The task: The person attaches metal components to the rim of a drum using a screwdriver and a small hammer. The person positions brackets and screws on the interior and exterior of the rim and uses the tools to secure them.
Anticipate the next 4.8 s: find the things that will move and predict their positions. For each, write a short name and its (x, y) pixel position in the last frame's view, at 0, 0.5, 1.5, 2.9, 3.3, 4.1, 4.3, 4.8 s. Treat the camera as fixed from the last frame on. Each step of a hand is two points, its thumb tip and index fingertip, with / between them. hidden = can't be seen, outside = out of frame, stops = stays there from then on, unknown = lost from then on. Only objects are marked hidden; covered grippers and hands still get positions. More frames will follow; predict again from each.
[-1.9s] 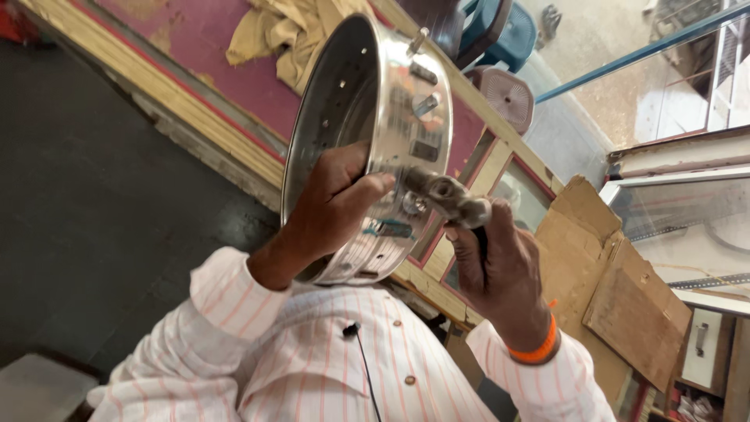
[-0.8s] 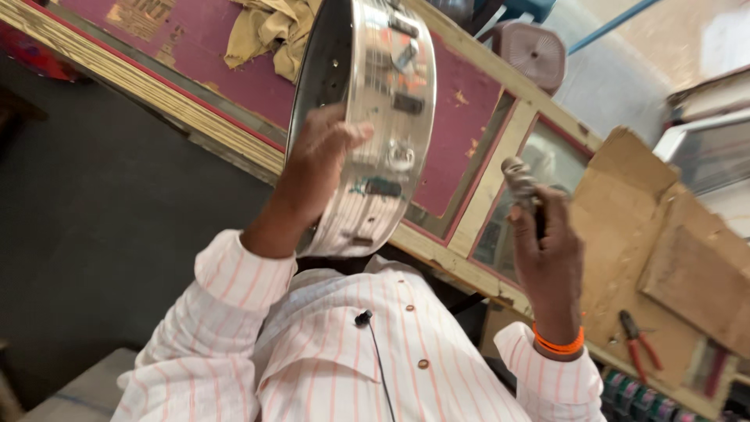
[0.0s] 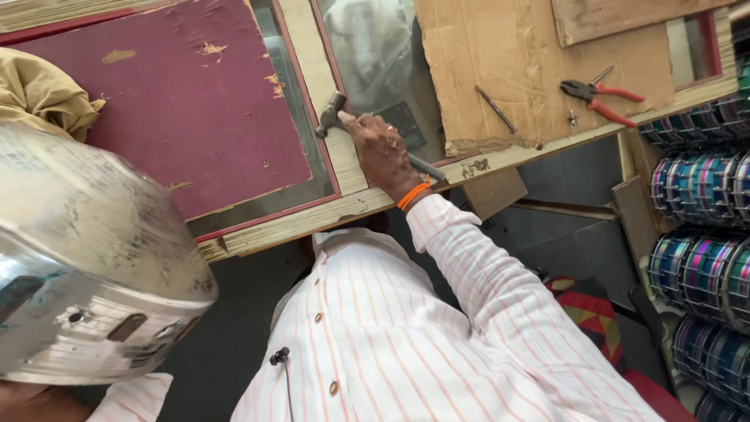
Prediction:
steel drum shell: (94, 258) (7, 237) (41, 227) (29, 241) (18, 224) (56, 159) (58, 164) (90, 149)
small ball-peen hammer: (373, 141) (346, 137) stops
thin metal screwdriver rod: (496, 109) (465, 102) outside outside outside outside outside outside
left hand: (10, 195)/(14, 178) outside (10, 224)/(44, 222) (12, 211)/(58, 205) outside/(36, 179) (75, 242)/(43, 233) (96, 229)/(64, 204) (194, 234)/(179, 208)
right hand: (360, 133)/(343, 109) (471, 113)/(483, 104) (111, 144)/(106, 139) (121, 183)/(128, 169) (125, 263)/(137, 250) outside outside outside

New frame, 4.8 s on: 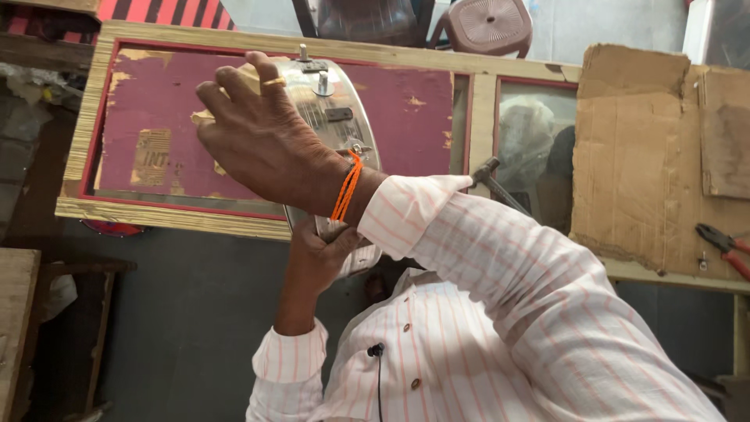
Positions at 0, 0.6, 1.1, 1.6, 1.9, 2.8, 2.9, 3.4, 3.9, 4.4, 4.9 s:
steel drum shell: (326, 147) (324, 147) (360, 171) (408, 183) (405, 184) (397, 179) (396, 180) (396, 180) (344, 159) (286, 140) (284, 139)
thin metal screwdriver rod: (349, 152) (344, 155) (445, 201) (506, 229) (504, 231) (500, 239) (499, 241) (500, 238) (501, 219) (502, 199) (353, 129)
left hand: (358, 228)/(351, 206) (351, 231)/(340, 202) (457, 222)/(458, 203) (481, 257)/(485, 246) (478, 257)/(482, 244) (473, 243)/(476, 233) (472, 242)/(475, 233) (472, 243)/(475, 234) (388, 205)/(378, 201) (227, 151)/(231, 167) (222, 149)/(224, 168)
right hand: (223, 146)/(227, 138) (246, 179)/(239, 166) (525, 136)/(516, 123) (498, 197)/(489, 194) (497, 196)/(489, 192) (496, 202)/(489, 198) (496, 203)/(488, 199) (497, 202)/(488, 198) (503, 204)/(501, 205) (514, 212)/(505, 202) (375, 136)/(386, 139)

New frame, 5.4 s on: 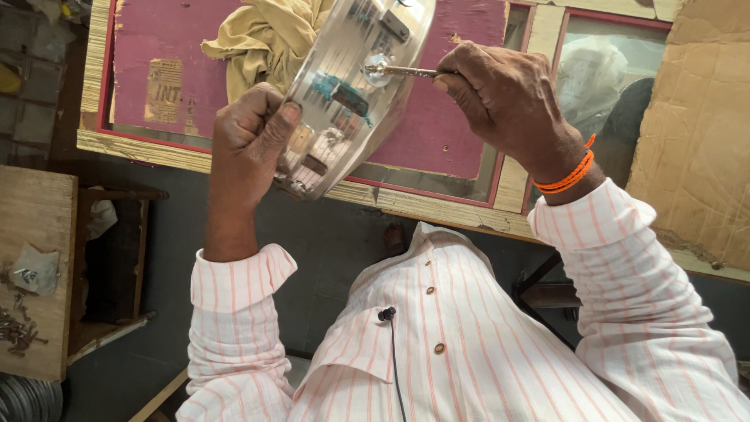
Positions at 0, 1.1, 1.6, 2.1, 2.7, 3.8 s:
steel drum shell: (354, 88) (371, 95) (372, 82) (336, 66) (374, 82) (399, 77)
thin metal screwdriver rod: (416, 71) (428, 94) (412, 73) (499, 112) (526, 181) (668, 308)
left hand: (293, 109)/(290, 126) (360, 136)/(353, 144) (357, 117)/(352, 127) (290, 94)/(290, 107) (356, 148)/(341, 149) (370, 162)/(369, 145)
right hand: (433, 83)/(454, 81) (444, 105)/(441, 136) (427, 91)/(422, 124) (506, 130)/(496, 150) (531, 197)/(520, 205) (650, 311)/(647, 300)

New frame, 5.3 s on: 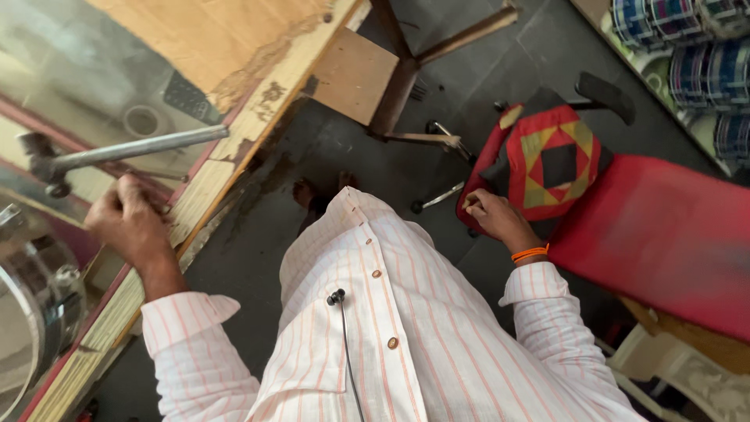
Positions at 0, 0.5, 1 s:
thin metal screwdriver rod: (152, 197) (135, 176) (135, 176)
left hand: (131, 178)/(151, 193) (296, 184)/(299, 199) (409, 130)/(412, 139)
right hand: (466, 209)/(468, 199) (469, 195)/(469, 185) (473, 127)/(474, 112)

